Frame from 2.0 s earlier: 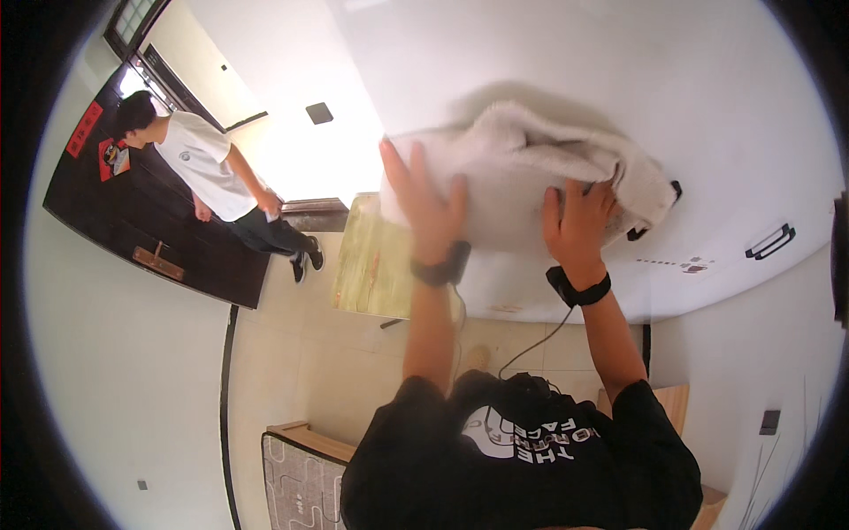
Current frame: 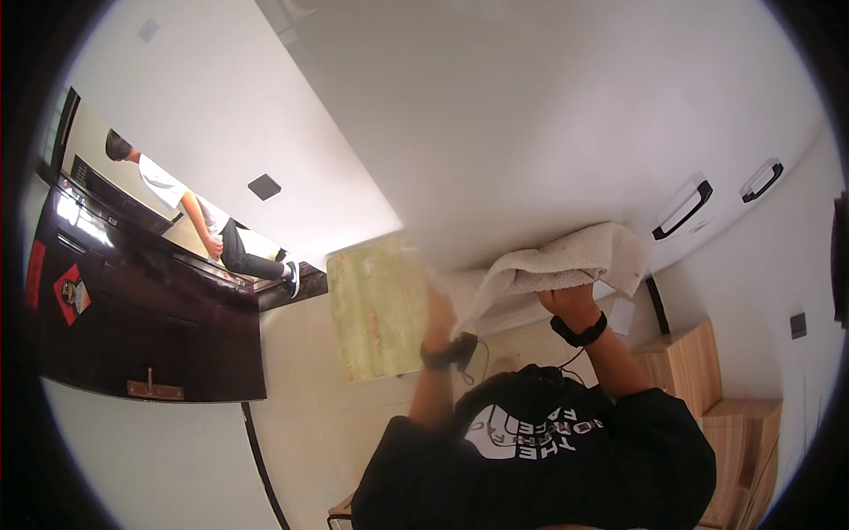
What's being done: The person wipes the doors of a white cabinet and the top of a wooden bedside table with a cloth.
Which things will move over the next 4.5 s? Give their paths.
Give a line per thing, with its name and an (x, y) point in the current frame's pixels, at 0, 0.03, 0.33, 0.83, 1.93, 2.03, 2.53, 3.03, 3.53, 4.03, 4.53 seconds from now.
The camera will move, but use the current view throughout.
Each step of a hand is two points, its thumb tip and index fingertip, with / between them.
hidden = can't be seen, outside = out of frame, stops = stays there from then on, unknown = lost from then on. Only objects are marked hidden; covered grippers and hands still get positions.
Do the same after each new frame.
off-white cloth towel: (531, 276) (530, 276) (520, 263) (525, 272) (526, 241) (527, 251) (518, 244) (509, 282) (531, 241) (520, 274) (526, 273)
left hand: (457, 282)/(460, 267) (458, 282)/(461, 267) (440, 256)/(441, 235) (457, 279)/(454, 259) (440, 265)/(431, 243) (448, 269)/(439, 248) (446, 273)/(436, 250) (452, 302)/(441, 282) (450, 270)/(434, 244) (450, 294)/(434, 271) (457, 313)/(437, 290)
right hand: (539, 271)/(539, 249) (538, 273)/(538, 251) (539, 264)/(540, 248) (536, 276)/(539, 256) (546, 250)/(556, 213) (540, 263)/(543, 232) (527, 271)/(529, 246) (518, 293)/(523, 292) (544, 258)/(553, 230) (523, 300)/(521, 282) (546, 297)/(538, 274)

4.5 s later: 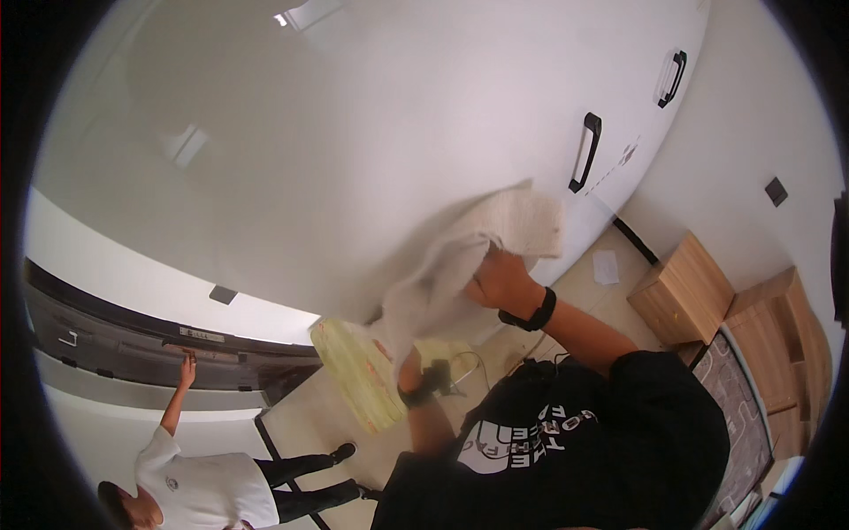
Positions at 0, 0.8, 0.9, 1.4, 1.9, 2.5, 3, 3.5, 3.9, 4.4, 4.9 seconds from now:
off-white cloth towel: (448, 272) (480, 250) (489, 269) (477, 223) (508, 273) (514, 263) (581, 196) (633, 119) (617, 165) (617, 157) (612, 133)
left hand: (410, 330)/(386, 318) (416, 316)/(348, 335) (427, 317)/(362, 337) (409, 289)/(324, 315) (451, 302)/(407, 302) (490, 299)/(484, 273) (556, 241)/(554, 213) (596, 148)/(585, 104) (599, 191)/(581, 159) (595, 186)/(580, 148) (582, 163)/(584, 116)
right hand: (465, 283)/(452, 268) (494, 240)/(501, 204) (500, 259)/(503, 225) (506, 204)/(514, 158) (522, 251)/(512, 226) (535, 256)/(531, 246) (593, 181)/(586, 157) (643, 92)/(653, 61) (624, 151)/(628, 113) (618, 156)/(626, 114) (611, 140)/(623, 98)

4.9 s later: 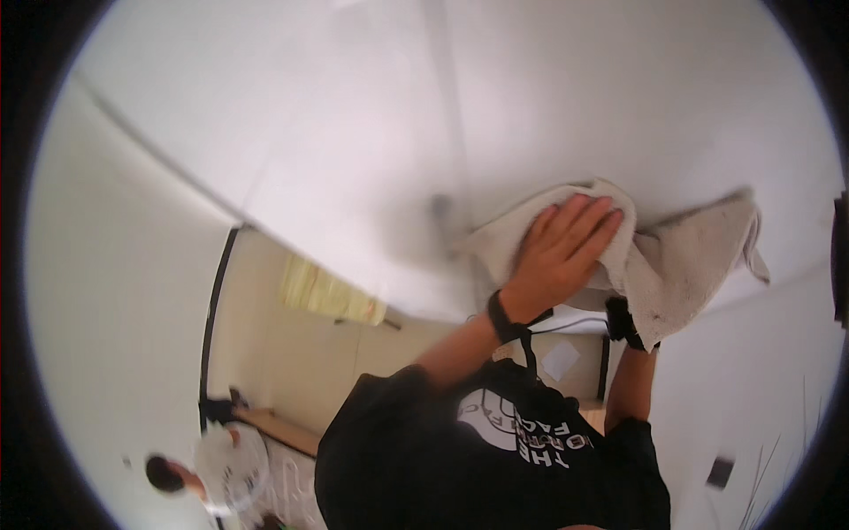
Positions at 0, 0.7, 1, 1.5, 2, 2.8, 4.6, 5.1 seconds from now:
off-white cloth towel: (634, 254) (544, 258) (515, 264) (466, 240) (424, 222) (436, 226) (417, 175) (423, 212)
left hand: (583, 251)/(611, 219) (507, 262)/(499, 248) (481, 253)/(459, 238) (442, 222)/(401, 196) (354, 195)/(359, 168) (393, 210)/(392, 182) (425, 116)/(425, 84) (426, 150)/(426, 119)
right hand: (637, 261)/(677, 242) (570, 267)/(577, 245) (550, 273)/(557, 250) (506, 265)/(515, 246) (447, 226)/(469, 195) (451, 230)/(467, 201) (412, 201)/(465, 190) (437, 223)/(488, 215)

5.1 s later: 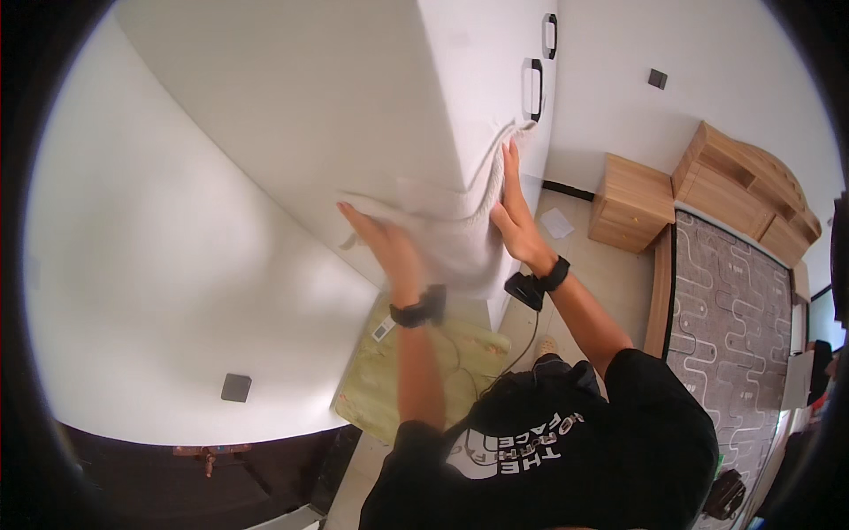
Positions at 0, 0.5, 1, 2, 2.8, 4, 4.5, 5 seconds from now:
off-white cloth towel: (458, 232) (470, 261) (442, 245) (462, 244) (493, 220) (592, 162) (649, 186) (636, 222)
left hand: (380, 217)/(340, 208) (443, 268)/(382, 249) (435, 276)/(384, 259) (447, 268)/(439, 238) (487, 250)/(487, 226) (555, 168)/(550, 155) (614, 175)/(619, 165) (611, 210)/(608, 201)
right hand: (488, 205)/(502, 150) (490, 221)/(496, 186) (446, 234)/(445, 193) (478, 224)/(467, 197) (500, 201)/(488, 180) (619, 166)/(619, 155) (668, 194)/(670, 187) (657, 227)/(662, 224)

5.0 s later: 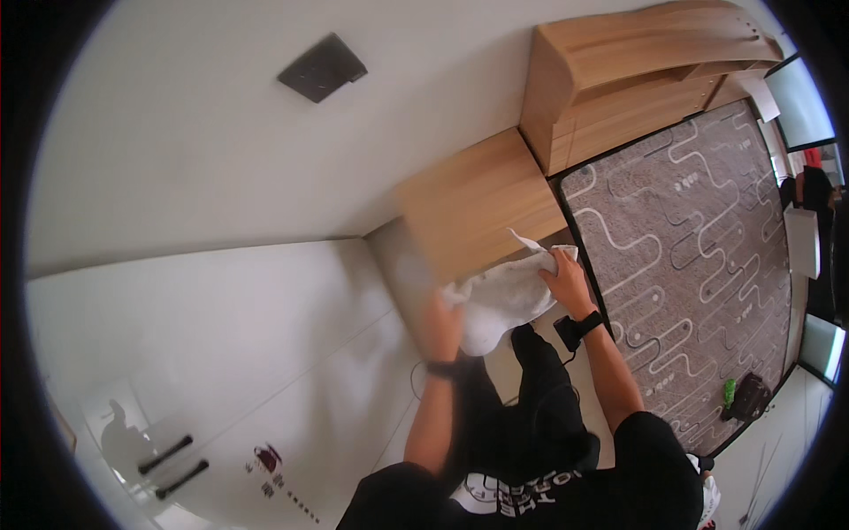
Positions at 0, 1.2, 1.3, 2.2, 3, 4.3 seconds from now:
off-white cloth towel: (504, 294) (488, 239) (489, 235) (492, 251) (589, 191) (598, 76)
left hand: (458, 303)/(445, 289) (484, 270)/(477, 249) (483, 266)/(477, 246) (474, 276)/(472, 262) (527, 237)/(542, 218) (592, 134)/(595, 106)
right hand: (543, 271)/(550, 253) (517, 239)/(519, 216) (518, 235)/(520, 212) (516, 256)/(520, 238) (616, 206)/(639, 189) (605, 98)/(614, 69)

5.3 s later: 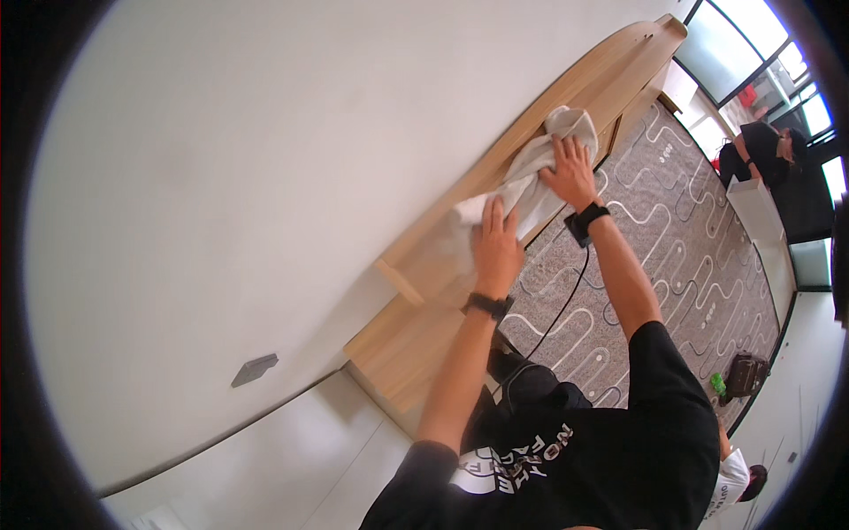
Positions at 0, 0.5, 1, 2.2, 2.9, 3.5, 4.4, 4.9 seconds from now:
off-white cloth towel: (525, 183) (476, 229) (501, 208) (457, 247) (450, 268) (452, 260) (437, 252) (454, 215)
left hand: (513, 240)/(514, 210) (467, 286)/(462, 260) (488, 264)/(491, 237) (455, 275)/(450, 260) (459, 304)/(446, 282) (452, 311)/(453, 302) (428, 297)/(415, 273) (425, 261)/(407, 232)
right hand: (543, 170)/(557, 135) (500, 231)/(505, 189) (522, 200)/(529, 167) (459, 291)/(444, 270) (458, 295)/(445, 267) (458, 278)/(452, 253) (464, 255)/(457, 240) (483, 189)/(472, 173)

